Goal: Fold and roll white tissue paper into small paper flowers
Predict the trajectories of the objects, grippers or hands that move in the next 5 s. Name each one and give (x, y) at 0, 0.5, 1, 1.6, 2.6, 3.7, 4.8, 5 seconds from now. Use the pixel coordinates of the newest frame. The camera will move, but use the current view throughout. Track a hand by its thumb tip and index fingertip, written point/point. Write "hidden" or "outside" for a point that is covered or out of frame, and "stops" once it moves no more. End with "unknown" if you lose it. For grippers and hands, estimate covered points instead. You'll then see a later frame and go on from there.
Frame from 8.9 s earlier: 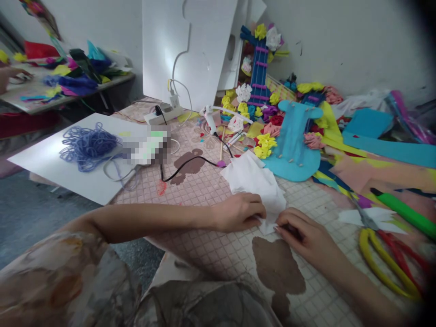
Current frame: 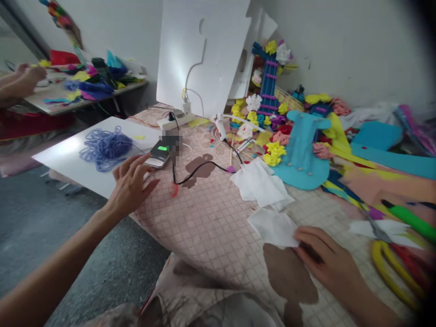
left hand: (159, 178)/(155, 171) (251, 235)/(250, 236) (268, 239)/(261, 229) (262, 228)/(259, 229) (257, 226)/(255, 227) (257, 224)/(253, 224) (256, 224)/(262, 225) (262, 228)/(264, 229)
right hand: (300, 244)/(294, 238) (301, 243)/(297, 241) (301, 243)/(296, 243) (301, 245)/(294, 245) (298, 239)/(298, 242) (295, 238)/(298, 243) (297, 239)/(294, 238) (290, 237)/(291, 238)

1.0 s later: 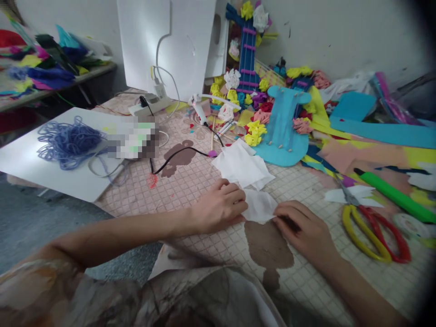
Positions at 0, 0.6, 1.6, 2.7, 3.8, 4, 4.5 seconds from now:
left hand: (247, 218)/(242, 210) (241, 208)/(240, 210) (238, 208)/(237, 208) (238, 205)/(234, 206) (237, 205)/(243, 206) (243, 208)/(245, 210) (244, 209)/(243, 204)
right hand: (279, 218)/(275, 218) (279, 220)/(273, 221) (277, 214)/(276, 217) (274, 213)/(277, 218) (276, 215)/(273, 214) (269, 214)/(271, 215) (271, 213)/(274, 215)

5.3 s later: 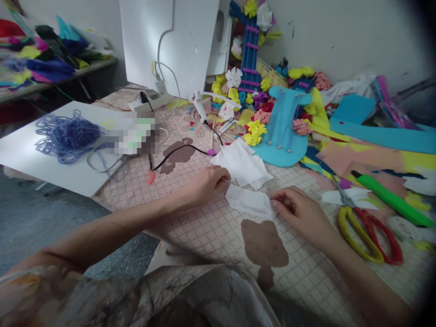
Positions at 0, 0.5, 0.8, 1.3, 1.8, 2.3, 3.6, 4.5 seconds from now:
white tissue paper sheet: (249, 202) (250, 204) (248, 195) (254, 207) (250, 218) (252, 216) (252, 214) (259, 214)
left hand: (223, 182)/(229, 183) (262, 197)/(261, 188) (255, 185)/(254, 185) (255, 203)/(248, 197) (220, 206)/(229, 198) (233, 208)/(232, 210) (234, 209)/(233, 211) (249, 231)/(259, 233)
right hand: (275, 202)/(274, 202) (269, 199)/(269, 199) (280, 185)/(280, 177) (266, 201)/(270, 193) (282, 214)/(279, 211) (278, 237)/(269, 236) (276, 238)/(267, 232) (273, 234)/(270, 232)

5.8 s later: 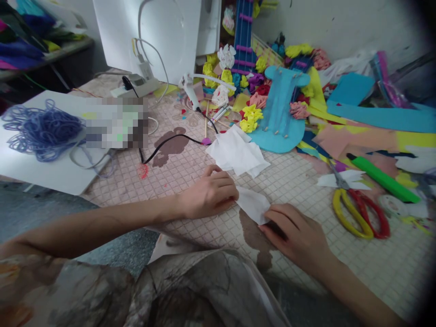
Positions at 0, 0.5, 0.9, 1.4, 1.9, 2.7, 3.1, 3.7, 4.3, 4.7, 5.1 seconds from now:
left hand: (236, 198)/(233, 200) (234, 196)/(233, 199) (233, 201)/(233, 204) (232, 204)/(229, 204) (230, 203)/(229, 203) (246, 232)/(261, 220) (248, 240)/(260, 226) (229, 208)/(234, 206) (227, 203)/(228, 205) (229, 203)/(229, 207) (232, 205)/(229, 204)
right hand: (266, 224)/(265, 219) (273, 219)/(268, 216) (271, 222)/(265, 220) (270, 222)/(267, 225) (272, 224)/(275, 214) (270, 217)/(270, 221) (274, 221)/(271, 222) (274, 232)/(261, 221) (268, 225)/(261, 221) stops

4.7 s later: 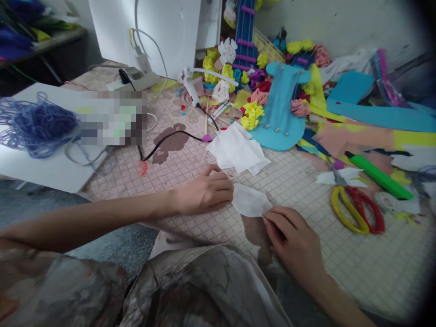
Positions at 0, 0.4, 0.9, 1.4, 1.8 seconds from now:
right hand: (268, 221)/(264, 218) (268, 219)/(265, 218) (267, 214)/(266, 218) (266, 212)/(268, 218) (264, 211)/(268, 218)

